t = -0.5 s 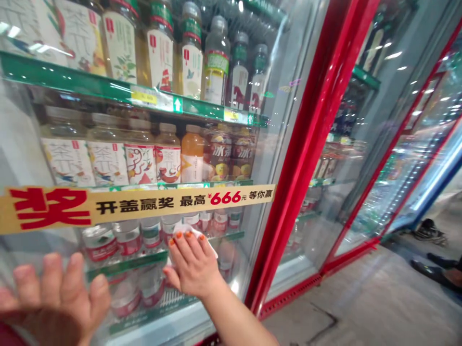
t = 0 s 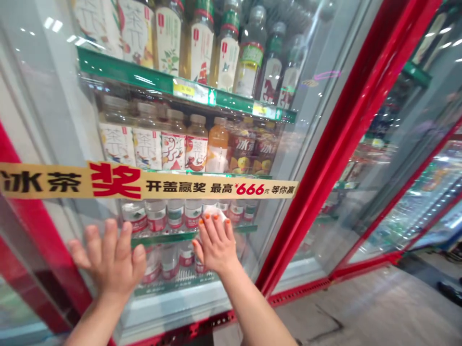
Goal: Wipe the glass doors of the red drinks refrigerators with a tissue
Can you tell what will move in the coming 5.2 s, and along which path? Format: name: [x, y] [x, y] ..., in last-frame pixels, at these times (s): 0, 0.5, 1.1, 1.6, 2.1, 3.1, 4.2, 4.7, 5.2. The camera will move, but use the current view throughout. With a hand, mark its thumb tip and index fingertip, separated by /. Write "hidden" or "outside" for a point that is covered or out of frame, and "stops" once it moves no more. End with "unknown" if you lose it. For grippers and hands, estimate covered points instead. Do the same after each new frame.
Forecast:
white tissue: [213, 215] [185, 229] [192, 215] [162, 206] [163, 237] [218, 234] [241, 254] [275, 186] [202, 189]
left hand: [142, 246]/[127, 229] [142, 244]/[127, 228] [135, 256]/[94, 244] [147, 260]/[99, 254] [147, 261]/[115, 245] [137, 252]/[116, 240] [144, 245]/[130, 230] stops
right hand: [199, 235]/[207, 215] [168, 255]/[161, 232] [181, 229]/[169, 211] [152, 234]/[129, 215] [157, 258]/[133, 248] [200, 249]/[209, 232] [227, 256]/[249, 248] [253, 194]/[279, 178] [193, 219]/[192, 195]

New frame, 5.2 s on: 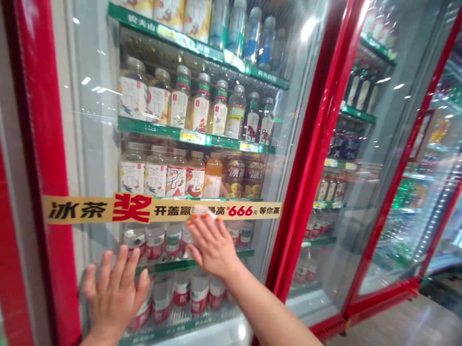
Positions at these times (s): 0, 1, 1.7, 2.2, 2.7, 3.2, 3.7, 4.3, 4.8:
white tissue: [201, 213] [188, 220] [188, 217] [152, 212] [209, 231] [237, 250] [252, 261] [255, 245] [256, 240]
left hand: [145, 269]/[138, 254] [133, 264]/[124, 248] [129, 275]/[114, 254] [127, 283]/[102, 270] [127, 285]/[104, 270] [146, 271]/[149, 257] [177, 254]/[185, 238] stops
right hand: [193, 242]/[193, 218] [183, 254]/[182, 227] [173, 243]/[169, 218] [144, 244]/[129, 219] [197, 252]/[195, 233] [216, 261]/[234, 242] [230, 262]/[252, 249] [236, 251]/[260, 241] [239, 246]/[261, 234]

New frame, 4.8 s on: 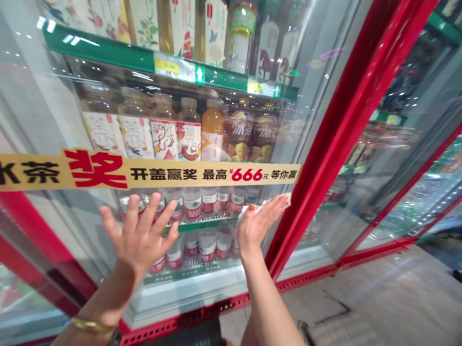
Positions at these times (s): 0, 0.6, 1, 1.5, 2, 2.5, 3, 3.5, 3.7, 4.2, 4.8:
white tissue: [263, 207] [250, 207] [200, 216] [193, 162] [206, 215] [189, 186] [150, 195] [115, 200] [197, 148] [261, 185] [243, 203]
left hand: [176, 224]/[176, 208] [176, 223]/[173, 205] [172, 221]/[159, 202] [168, 222]/[158, 204] [168, 221]/[159, 204] [152, 228]/[147, 208] [128, 224]/[90, 200] [117, 238]/[57, 214] [119, 235]/[66, 210] [135, 219]/[107, 199] [141, 220]/[123, 198]
right hand: [243, 213]/[269, 201] [232, 214]/[256, 199] [185, 240]/[180, 220] [176, 198]/[170, 170] [202, 238]/[193, 222] [193, 213]/[183, 190] [138, 220]/[110, 193] [113, 231]/[77, 205] [164, 190]/[163, 153] [229, 196]/[256, 177] [224, 214]/[249, 201]

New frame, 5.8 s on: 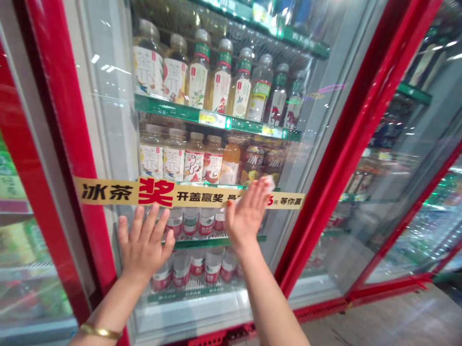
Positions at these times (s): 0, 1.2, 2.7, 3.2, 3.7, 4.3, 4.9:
white tissue: [260, 189] [265, 145] [280, 74] outside outside outside outside
left hand: [172, 229]/[168, 212] [177, 187]/[164, 158] unknown
right hand: [233, 209]/[256, 192] [237, 170]/[252, 139] [254, 111]/[264, 57] outside outside outside outside

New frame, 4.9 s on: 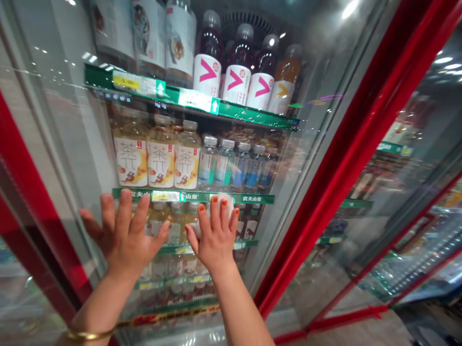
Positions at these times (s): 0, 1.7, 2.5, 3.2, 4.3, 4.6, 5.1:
white tissue: [217, 211] [105, 225] [191, 210] [179, 217] [129, 214] [207, 242] [200, 243]
left hand: [169, 221]/[147, 202] [127, 262]/[108, 223] [209, 213]/[182, 182] [199, 223]/[195, 200] [140, 209]/[83, 187] [206, 239]/[209, 225] [220, 259]/[226, 243]
right hand: [194, 225]/[210, 204] [129, 264]/[94, 240] [247, 217]/[257, 201] [255, 229]/[263, 215] [249, 227]/[266, 212] [250, 228]/[265, 212] [252, 232]/[264, 217]

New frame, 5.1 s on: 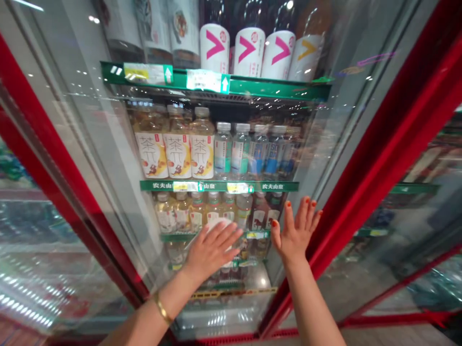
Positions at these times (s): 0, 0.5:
white tissue: [219, 231] [253, 186]
left hand: [239, 247]/[245, 231] [275, 213]/[293, 189]
right hand: [272, 220]/[285, 204] [282, 242]/[307, 225]

